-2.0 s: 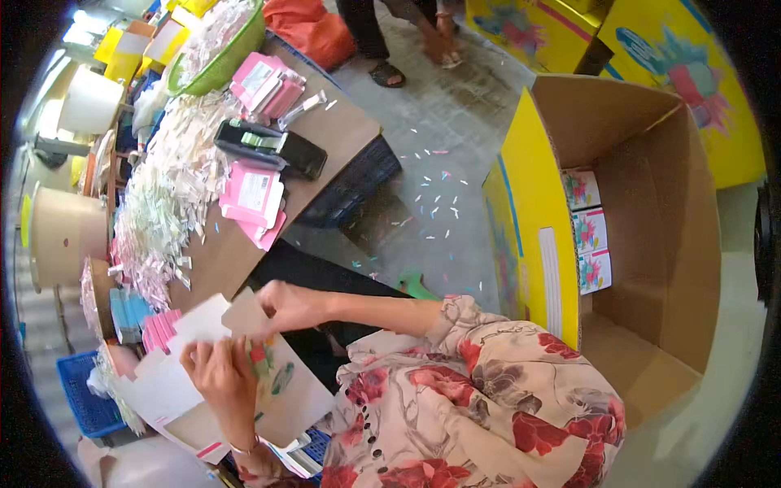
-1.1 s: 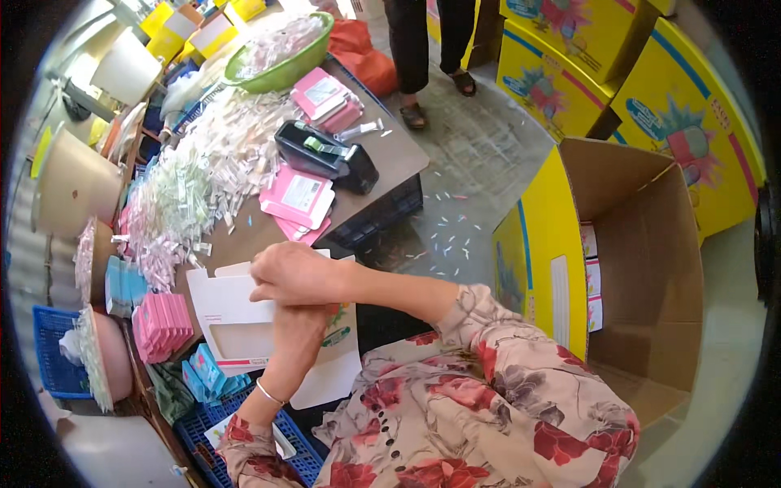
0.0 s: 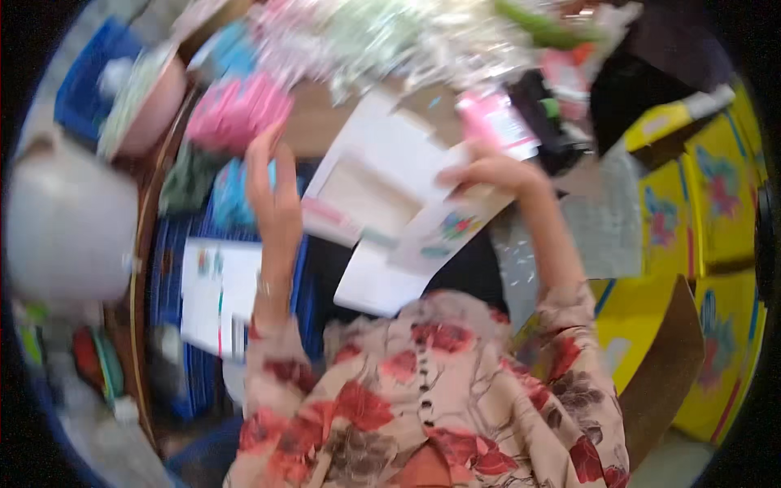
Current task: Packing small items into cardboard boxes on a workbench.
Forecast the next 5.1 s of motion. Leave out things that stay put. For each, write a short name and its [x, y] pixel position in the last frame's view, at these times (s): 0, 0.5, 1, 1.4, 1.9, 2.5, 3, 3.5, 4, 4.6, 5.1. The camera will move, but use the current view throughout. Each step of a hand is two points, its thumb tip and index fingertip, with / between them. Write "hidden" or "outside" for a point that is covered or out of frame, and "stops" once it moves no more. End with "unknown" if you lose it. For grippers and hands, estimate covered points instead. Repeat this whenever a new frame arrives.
white cardboard display box with window: [397, 201] [392, 214] [436, 240] [432, 240] [420, 240] [365, 249] [370, 244] [376, 254] stops
left hand: [283, 147]/[283, 128] [356, 194]/[336, 156] [437, 259]/[431, 208] [445, 270]/[443, 222] [417, 208]/[399, 172] [318, 228]/[322, 225] [325, 225]/[328, 224] [330, 228]/[333, 227] [386, 257]/[371, 218] [318, 222]/[314, 222] [314, 218]/[318, 224]
right hand: [442, 182]/[443, 183] [434, 179]/[428, 178] [502, 236]/[514, 230] [474, 238]/[513, 204] [441, 265]/[471, 234] [388, 244]/[413, 201] [404, 236]/[437, 196] [426, 273]/[461, 233] [422, 278]/[435, 240] [439, 236]/[447, 201] [398, 174]/[399, 170]

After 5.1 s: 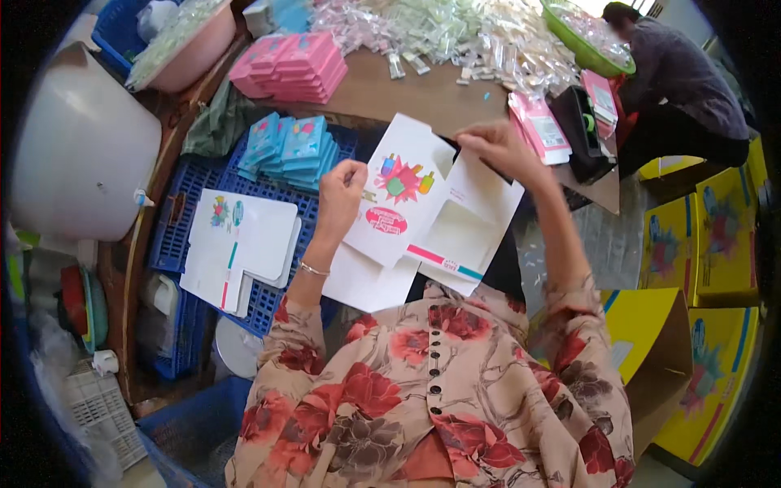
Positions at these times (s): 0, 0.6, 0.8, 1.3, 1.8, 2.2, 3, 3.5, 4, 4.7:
white cardboard display box with window: [421, 213] [423, 215] [417, 183] [427, 188] [394, 188] [403, 186] [410, 206] [419, 213] [429, 209] [438, 215]
left hand: [364, 168]/[365, 175] [416, 196]/[381, 129] [367, 158]/[361, 102] [357, 151]/[373, 104] [359, 235]/[327, 142] [366, 229]/[330, 138] [353, 207]/[343, 155] [392, 257]/[391, 188] [396, 239]/[408, 169] [396, 247]/[409, 201]
right hand: [459, 143]/[456, 141] [429, 154]/[425, 148] [461, 116]/[451, 108] [470, 121]/[470, 121] [410, 187]/[423, 170] [413, 190]/[426, 173] [385, 207]/[404, 220] [401, 211]/[396, 213] [420, 223]/[434, 228] [426, 221]/[429, 224]

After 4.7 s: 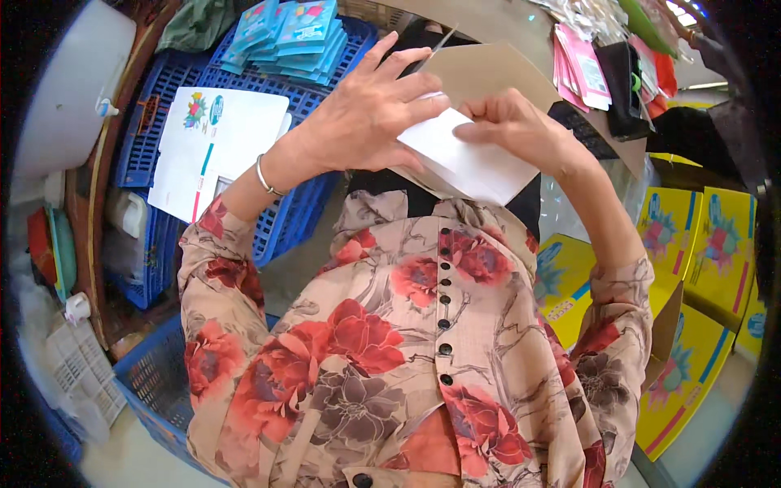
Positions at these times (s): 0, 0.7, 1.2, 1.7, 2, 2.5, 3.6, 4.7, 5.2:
white cardboard display box with window: [473, 128] [469, 108] [467, 93] [463, 104] [464, 109] [456, 112] [449, 113] [463, 119] [494, 27]
left hand: [411, 157]/[441, 103] [415, 154]/[435, 86] [421, 142]/[437, 60] [405, 150]/[429, 101] [414, 154]/[450, 100] [415, 155]/[438, 100] [411, 156]/[418, 131] [397, 153]/[368, 56] [469, 9]/outside
right hand: [459, 132]/[458, 137] [441, 155]/[446, 101] [442, 146]/[442, 93] [594, 130]/[593, 97] [501, 114]/[535, 62] [519, 100]/[511, 79] [463, 106]/[464, 54] [592, 119]/[554, 83] outside

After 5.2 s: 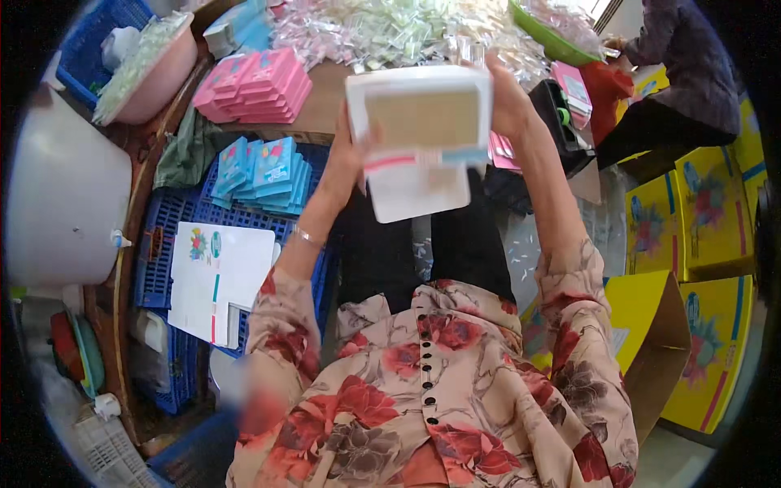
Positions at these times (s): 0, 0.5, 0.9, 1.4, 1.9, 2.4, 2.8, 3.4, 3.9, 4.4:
white cardboard display box with window: [419, 128] [423, 109] [423, 101] [422, 108] [417, 108] [423, 105] stops
left hand: [386, 130]/[362, 98] [384, 67]/[389, 86] [369, 68]/[350, 73] [392, 73]/[370, 73] [378, 61]/[374, 66] [170, 127]/[182, 109] [162, 169]/[166, 149] [173, 249]/[179, 235] [212, 123]/[217, 120] [268, 187]/[283, 200]
right hand: [486, 48]/[453, 65] [477, 77]/[459, 85] [452, 114]/[477, 68] [445, 98]/[450, 61] [421, 87]/[434, 55] [424, 204]/[416, 192] [401, 243]/[391, 234] [391, 252]/[382, 245] [302, 58]/[307, 68] [272, 143]/[281, 132]

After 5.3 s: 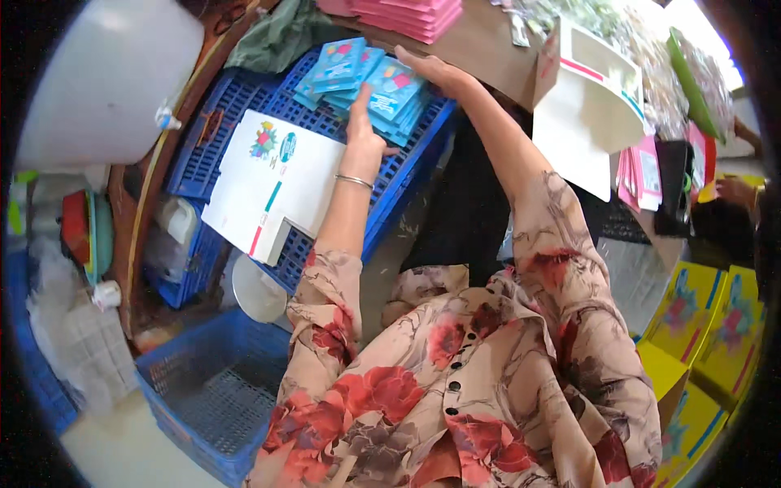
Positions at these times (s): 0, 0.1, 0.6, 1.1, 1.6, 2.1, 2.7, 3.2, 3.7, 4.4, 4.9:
stack of small blue packets: [394, 95] [392, 100] [387, 106] [395, 109] [400, 115] [415, 147] [474, 214] [476, 213] [473, 212] [469, 203] [475, 209]
left hand: [366, 80]/[376, 97] [365, 78]/[380, 97] [362, 91]/[365, 104] [368, 95]/[372, 101] [386, 106]/[374, 107] [416, 162]/[359, 132] [468, 253]/[439, 178] [469, 253]/[442, 177] [465, 252]/[438, 177] [463, 247]/[429, 169] [466, 249]/[450, 181]
right hand: [384, 51]/[401, 67] [388, 63]/[406, 76] [379, 89]/[399, 87] [384, 96]/[402, 104] [396, 113]/[403, 114] [432, 173]/[431, 90] [498, 300]/[528, 187] [568, 208]/[534, 153] [519, 223]/[509, 185] [507, 225]/[507, 176] [552, 225]/[513, 150]

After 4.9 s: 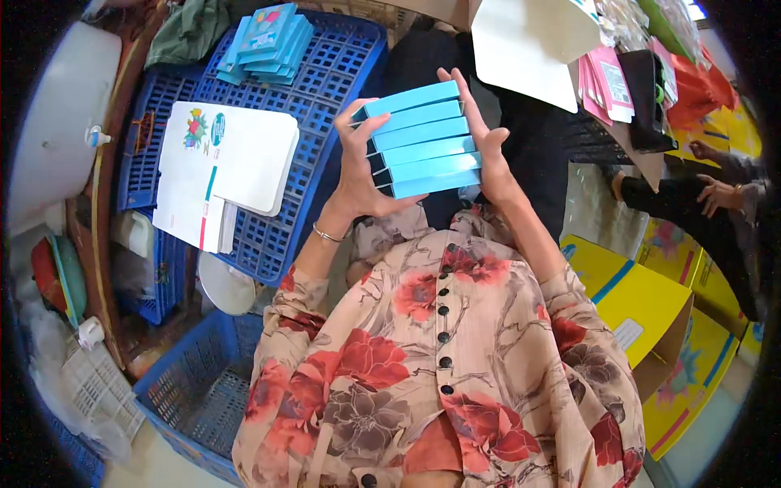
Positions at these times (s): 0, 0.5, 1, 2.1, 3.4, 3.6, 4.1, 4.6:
white cardboard display box with window: [535, 34] [535, 34] [535, 34] [535, 34] outside [480, 0] [480, 2] [455, 5]
stack of small blue packets: [422, 140] [414, 138] [421, 130] [517, 98] outside outside outside [498, 6]
left hand: [424, 187]/[386, 114] [421, 186]/[384, 113] [430, 181]/[392, 108] [492, 92]/[456, 63] outside outside/[464, 12] outside outside
right hand: [514, 139]/[456, 71] [460, 149]/[456, 78] [463, 136]/[458, 91] [579, 90]/[561, 28] outside outside outside outside

